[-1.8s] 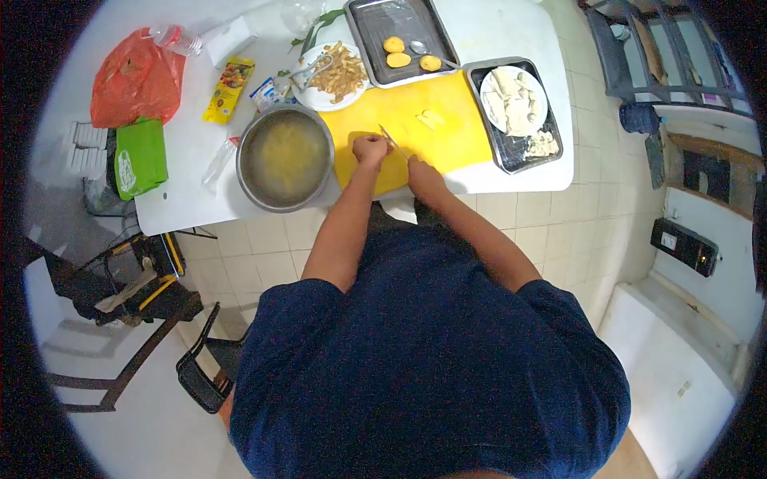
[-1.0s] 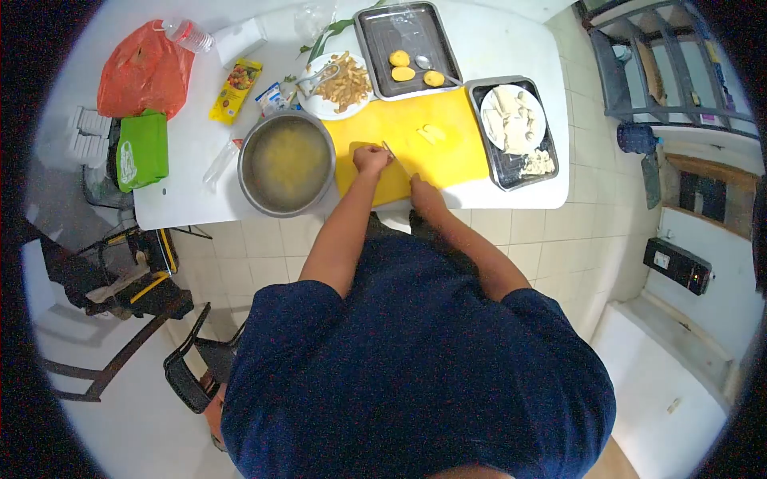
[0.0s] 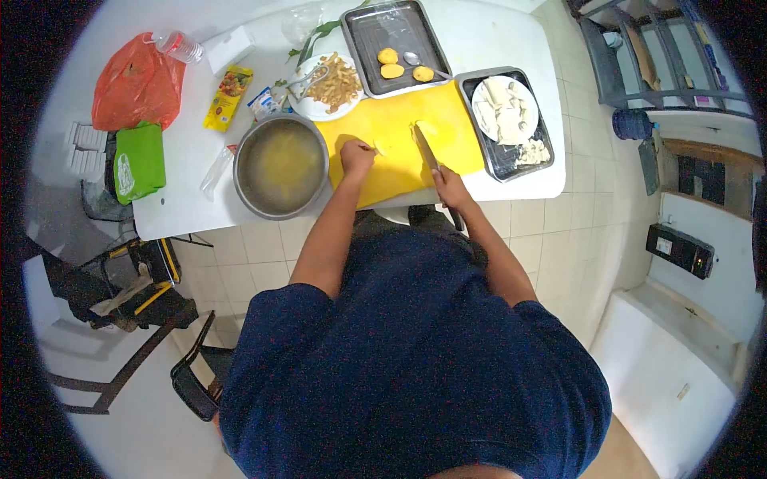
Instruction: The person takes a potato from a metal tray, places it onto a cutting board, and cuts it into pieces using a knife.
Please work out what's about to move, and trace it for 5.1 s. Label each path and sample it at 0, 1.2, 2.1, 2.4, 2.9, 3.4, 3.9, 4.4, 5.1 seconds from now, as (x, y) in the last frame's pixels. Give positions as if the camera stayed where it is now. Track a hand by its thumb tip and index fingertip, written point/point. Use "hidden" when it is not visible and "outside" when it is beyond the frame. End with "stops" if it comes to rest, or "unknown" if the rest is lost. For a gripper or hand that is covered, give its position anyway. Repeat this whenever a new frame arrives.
kitchen knife: (433, 163) (413, 169) (401, 169) (399, 170) (404, 174) (406, 173) (408, 170) (415, 175) (402, 167)
right hand: (433, 172)/(436, 176) (419, 180)/(424, 180) (410, 184)/(412, 183) (410, 185)/(412, 186) (413, 189)/(415, 189) (415, 185)/(418, 186) (419, 186)/(421, 188) (429, 192)/(430, 189) (413, 182)/(414, 177)

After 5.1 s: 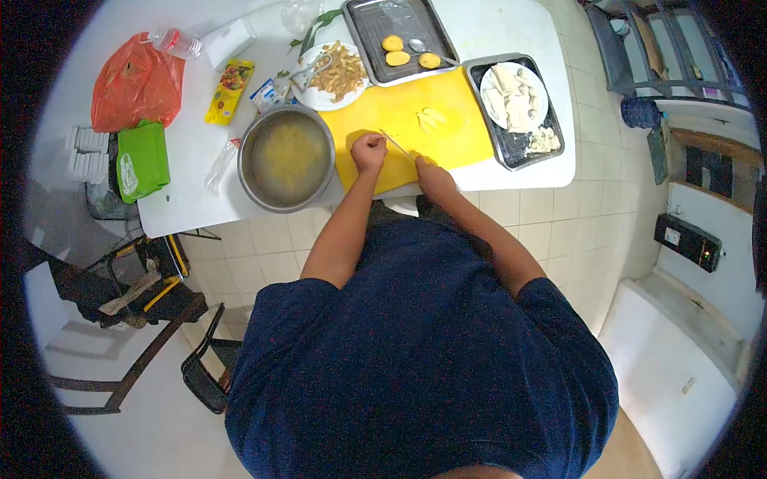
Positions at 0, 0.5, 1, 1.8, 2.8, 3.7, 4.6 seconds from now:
kitchen knife: (410, 156) (438, 157) (459, 160) (411, 113) (484, 160) (410, 112) (461, 140)
potato slice: (388, 140) (419, 122) (428, 119) hidden hidden hidden hidden
bunch of potato sticks: (428, 120) (428, 120) (428, 120) (306, 163) hidden hidden hidden
left hand: (383, 138)/(381, 137) (386, 140)/(384, 133) (409, 145)/(410, 139) (308, 166)/(295, 161) (401, 131)/(405, 125) (310, 142)/(299, 127) (421, 132)/(428, 124)
right hand: (422, 171)/(423, 166) (445, 172)/(447, 169) (462, 174)/(465, 175) (414, 130)/(416, 123) (477, 177)/(482, 177) (427, 126)/(423, 118) (457, 158)/(465, 149)

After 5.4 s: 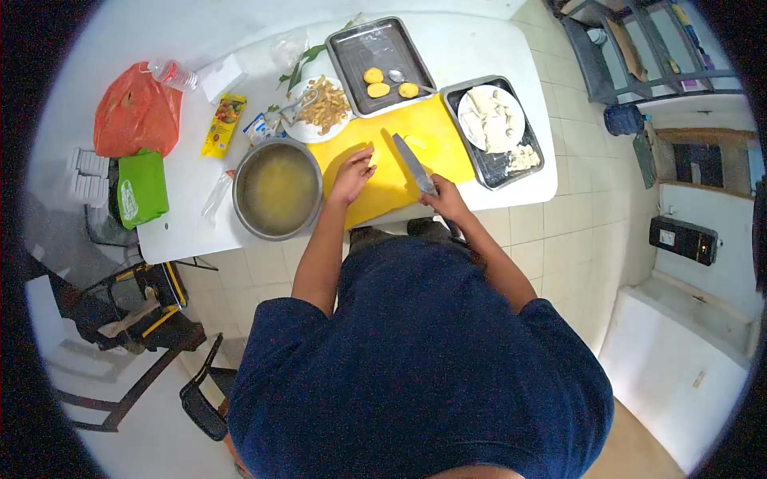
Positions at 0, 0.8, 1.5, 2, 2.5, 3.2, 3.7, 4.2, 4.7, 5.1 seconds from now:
kitchen knife: (421, 176) (424, 174) (418, 184) (419, 184) (413, 187) (407, 178) (402, 176) (403, 178) (407, 182) (409, 185)
pale yellow potato slice: (410, 141) (386, 153) (378, 164) (379, 165) (384, 163) stops
left hand: (367, 159)/(371, 151) (380, 160)/(377, 153) (373, 160)/(371, 161) (377, 174)/(372, 176) (385, 170)/(381, 168) stops
right hand: (423, 198)/(427, 190) (425, 195)/(431, 185) (421, 204)/(429, 196) (423, 204)/(430, 193) (421, 199)/(419, 184) (420, 195)/(408, 171) (411, 192)/(407, 174) (411, 194)/(409, 176) stops

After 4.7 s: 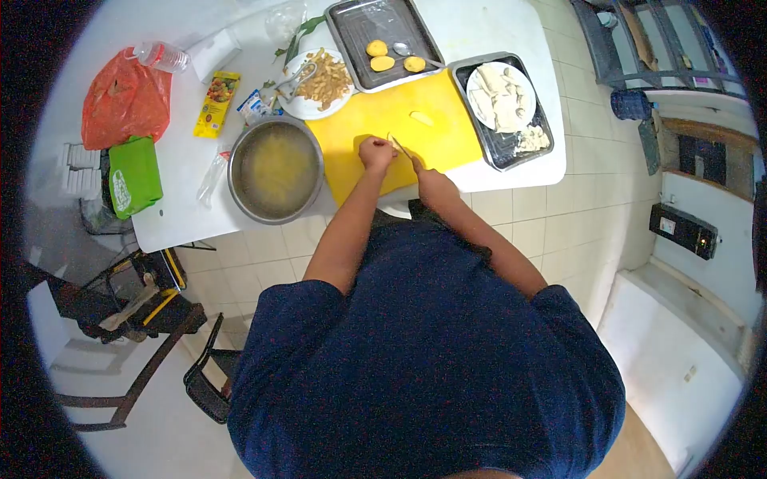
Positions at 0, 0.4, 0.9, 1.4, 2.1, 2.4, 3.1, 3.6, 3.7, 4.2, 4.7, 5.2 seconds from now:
kitchen knife: (413, 162) (416, 165) (413, 162) (417, 159) (415, 157) (415, 156) (414, 159) (419, 162) (420, 164) (416, 161) (431, 144) (452, 170)
pale yellow potato slice: (392, 144) (393, 143) (391, 144) (393, 143) (394, 142) (393, 142) (394, 144) (394, 143) (393, 142) (392, 141) (405, 119) (415, 115)
left hand: (389, 143)/(388, 144) (388, 143)/(387, 144) (389, 143)/(387, 144) (389, 142)/(389, 145) (389, 141)/(391, 142) (388, 142)/(390, 143) (389, 141)/(391, 143) (389, 140)/(391, 143) (386, 140)/(389, 144) (389, 143)/(391, 145) (389, 140)/(390, 141) (403, 131)/(416, 126)
right hand: (422, 180)/(419, 158) (428, 186)/(419, 158) (424, 185)/(416, 157) (431, 180)/(417, 156) (426, 172)/(415, 153) (425, 171)/(414, 152) (428, 179)/(416, 156) (431, 184)/(418, 157) (432, 185)/(418, 159) (432, 181)/(417, 156) (443, 162)/(437, 144) (459, 186)/(455, 166)

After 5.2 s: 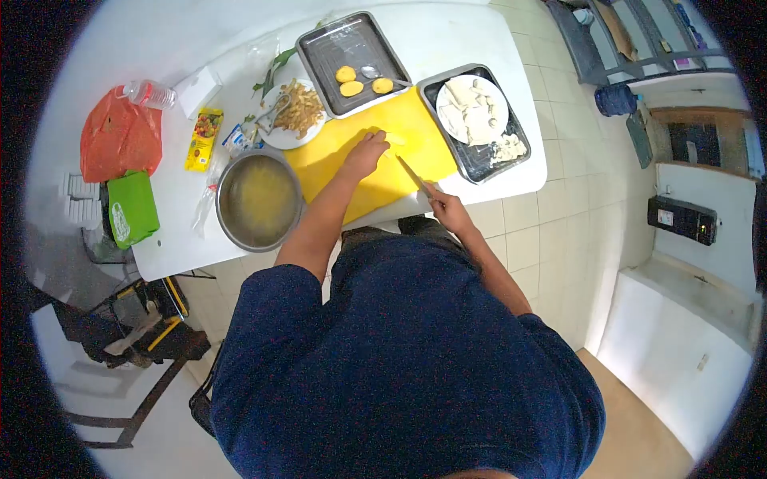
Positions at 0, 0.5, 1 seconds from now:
kitchen knife: (424, 188) (416, 190) (387, 179)
pale yellow potato slice: (385, 138) (376, 152) (339, 170)
left hand: (375, 154)/(387, 148) (368, 160)/(367, 153) (345, 174)/(342, 169)
right hand: (433, 203)/(427, 184) (424, 203)/(420, 184) (393, 191)/(390, 177)

